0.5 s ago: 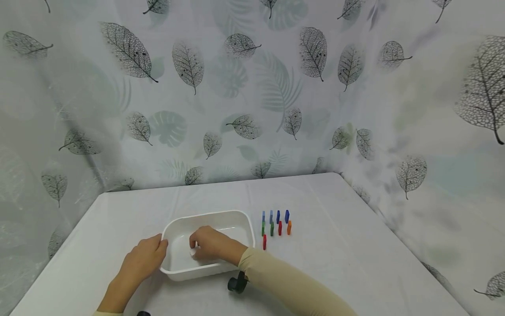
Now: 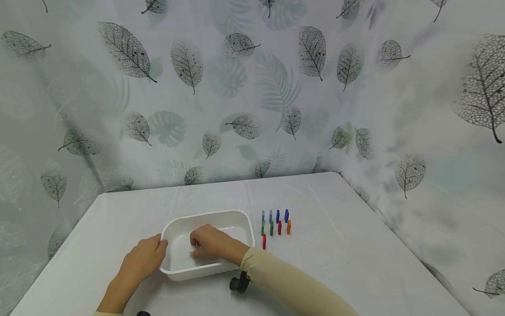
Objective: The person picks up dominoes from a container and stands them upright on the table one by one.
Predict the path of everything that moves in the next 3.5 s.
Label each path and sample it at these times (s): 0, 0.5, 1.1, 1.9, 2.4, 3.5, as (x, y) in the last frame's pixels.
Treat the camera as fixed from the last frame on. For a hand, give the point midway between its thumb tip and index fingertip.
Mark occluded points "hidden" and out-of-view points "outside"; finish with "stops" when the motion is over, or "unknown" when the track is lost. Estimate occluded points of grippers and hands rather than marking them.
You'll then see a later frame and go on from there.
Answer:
white domino: (194, 249) (193, 246) (196, 235) (215, 225) (231, 219) (261, 220)
right hand: (196, 252) (194, 249) (197, 239) (215, 230) (231, 223) (261, 226)

